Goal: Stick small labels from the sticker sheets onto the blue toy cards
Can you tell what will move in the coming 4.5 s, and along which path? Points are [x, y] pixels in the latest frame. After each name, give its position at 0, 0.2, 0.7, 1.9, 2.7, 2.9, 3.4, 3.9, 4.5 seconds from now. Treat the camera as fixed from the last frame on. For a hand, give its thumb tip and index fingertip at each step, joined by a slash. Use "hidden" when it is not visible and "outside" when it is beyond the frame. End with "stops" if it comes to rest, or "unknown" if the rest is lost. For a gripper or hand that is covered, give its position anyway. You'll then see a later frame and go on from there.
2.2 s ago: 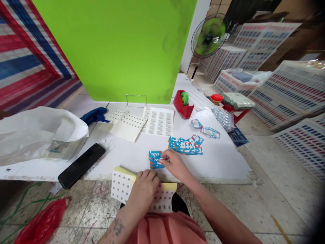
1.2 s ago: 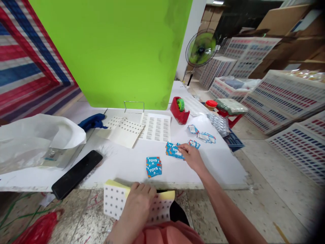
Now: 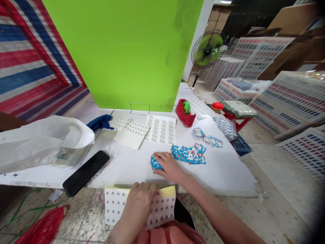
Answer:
sticker sheet with yellow backing: [140, 206] [139, 202] [144, 197] [150, 193] [153, 190] [153, 190] [152, 189] [153, 188] [152, 192]
left hand: [152, 191]/[154, 196] [150, 184]/[152, 187] [157, 183]/[159, 186] [155, 170]/[155, 177] [159, 179]/[161, 178] [159, 178]/[161, 177] [159, 176]/[162, 174] [158, 179]/[160, 178] [158, 181]/[159, 185]
right hand: [154, 172]/[152, 155] [154, 168]/[152, 154] [155, 170]/[150, 153] [167, 174]/[162, 171] [163, 155]/[163, 157] [163, 155]/[162, 157] [163, 155]/[162, 157] [164, 155]/[163, 157] [160, 158]/[162, 158]

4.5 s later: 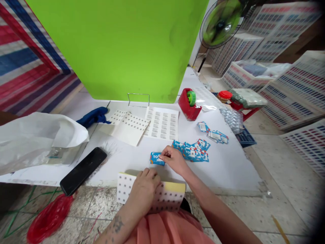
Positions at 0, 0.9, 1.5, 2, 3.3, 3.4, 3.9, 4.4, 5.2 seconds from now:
sticker sheet with yellow backing: [151, 192] [150, 193] [150, 194] [145, 197] [144, 195] [144, 195] [144, 196] [144, 196] [155, 191]
blue TOYS card: [158, 158] [161, 152] [190, 148] [188, 149] [188, 149] [188, 149] [188, 149] [188, 149] hidden
blue TOYS card: hidden [156, 167] [156, 167] [156, 167] [159, 172] [161, 173] [160, 155] [158, 159] [158, 159]
left hand: [157, 181]/[159, 184] [157, 182]/[158, 183] [158, 184]/[157, 189] [151, 185]/[152, 189] [151, 189]/[153, 190] [150, 189]/[152, 191] [147, 185]/[150, 188] [151, 180]/[151, 184] [156, 172]/[156, 177]
right hand: [160, 156]/[162, 157] [164, 151]/[167, 152] [190, 150]/[189, 146] [159, 164]/[156, 152] [164, 176]/[162, 169] [165, 175]/[163, 172] [159, 158]/[159, 148] [160, 164]/[157, 156] [172, 176]/[165, 171]

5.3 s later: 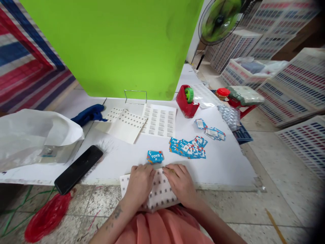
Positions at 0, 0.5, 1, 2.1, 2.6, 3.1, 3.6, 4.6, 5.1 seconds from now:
left hand: [152, 170]/[154, 175] [152, 168]/[153, 174] [152, 169]/[154, 175] [154, 180]/[156, 181] [157, 174]/[160, 171] [159, 174]/[160, 171] [159, 173]/[160, 171] [151, 180]/[153, 184] [150, 179]/[152, 185]
right hand: [168, 174]/[161, 170] [166, 174]/[161, 170] [167, 174]/[161, 171] [157, 158]/[155, 144] [160, 152]/[161, 155] [160, 152]/[160, 155] [160, 152]/[160, 154] [158, 154]/[161, 155] [160, 151]/[162, 146]

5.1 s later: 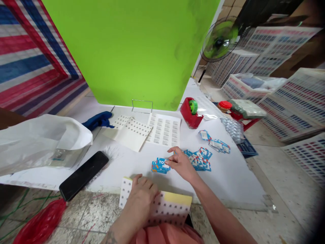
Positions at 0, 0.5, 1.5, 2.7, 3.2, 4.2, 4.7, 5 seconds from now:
sticker sheet with yellow backing: [155, 203] [154, 206] [158, 200] [162, 203] [163, 205] [161, 203] [163, 204] [165, 204]
blue TOYS card: [164, 163] [189, 159] [186, 157] hidden hidden hidden hidden hidden
blue TOYS card: hidden [161, 167] [161, 167] [159, 167] [162, 167] [188, 160] stops
left hand: [156, 190]/[157, 196] [153, 189]/[156, 194] [154, 179]/[155, 185] [165, 188]/[165, 185] [162, 193]/[165, 192] [157, 185]/[160, 188] [158, 189]/[159, 189] [157, 183]/[159, 186]
right hand: [166, 161]/[167, 156] [192, 157]/[189, 155] [169, 185]/[160, 181] [166, 163]/[166, 166] [168, 165]/[168, 165] [171, 186]/[164, 178] [170, 185]/[164, 182] [171, 186]/[165, 184]

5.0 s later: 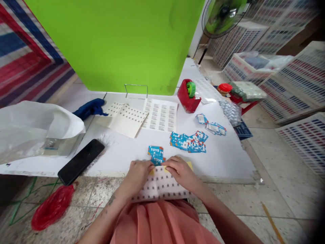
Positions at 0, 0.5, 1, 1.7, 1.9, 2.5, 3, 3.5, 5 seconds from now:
sticker sheet with yellow backing: [160, 183] [160, 187] [160, 191] [159, 198] [160, 199] [159, 197] [159, 198] [157, 195] [163, 187]
blue TOYS card: [157, 161] [157, 161] [157, 161] [158, 163] [159, 164] [158, 163] [158, 164] [168, 157] [183, 145]
left hand: [152, 165]/[155, 168] [155, 167]/[154, 173] [152, 168]/[152, 175] [158, 184]/[160, 182] [158, 185]/[161, 183] [159, 185]/[160, 183] [159, 183]/[160, 180] [157, 189]/[155, 185] [151, 170]/[153, 173]
right hand: [166, 167]/[160, 165] [167, 172]/[159, 167] [169, 172]/[166, 173] [169, 161]/[168, 157] [167, 161]/[166, 164] [163, 159]/[163, 162] [164, 160]/[162, 162] [171, 157]/[174, 158] [167, 173]/[160, 170]

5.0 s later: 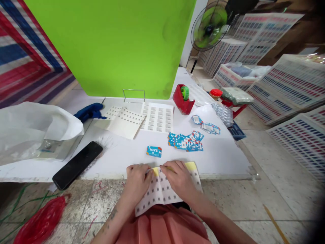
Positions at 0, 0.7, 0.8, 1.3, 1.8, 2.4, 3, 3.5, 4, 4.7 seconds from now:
sticker sheet with yellow backing: [164, 186] [162, 187] [161, 186] [163, 186] [162, 188] [162, 191] [160, 191] [161, 193] [177, 189] [179, 190]
blue TOYS card: [154, 150] [154, 151] [154, 150] [154, 150] [155, 148] [165, 145] [180, 143] stops
blue TOYS card: hidden hidden hidden hidden [156, 159] [156, 159] [156, 160] [158, 165] stops
left hand: [151, 170]/[152, 173] [155, 171]/[156, 170] [155, 170]/[156, 169] [154, 166]/[157, 164] [150, 175]/[155, 175] [153, 179]/[158, 179] [152, 176]/[154, 178] [151, 177]/[155, 181] [157, 178]/[155, 181] [157, 175]/[158, 178]
right hand: [167, 171]/[159, 169] [159, 147]/[159, 149] [159, 147]/[159, 149] [158, 147]/[158, 149] [159, 147]/[160, 147] [168, 144]/[167, 143] [164, 161]/[159, 158] [167, 172]/[161, 167] [180, 171]/[173, 173] [168, 176]/[161, 172]

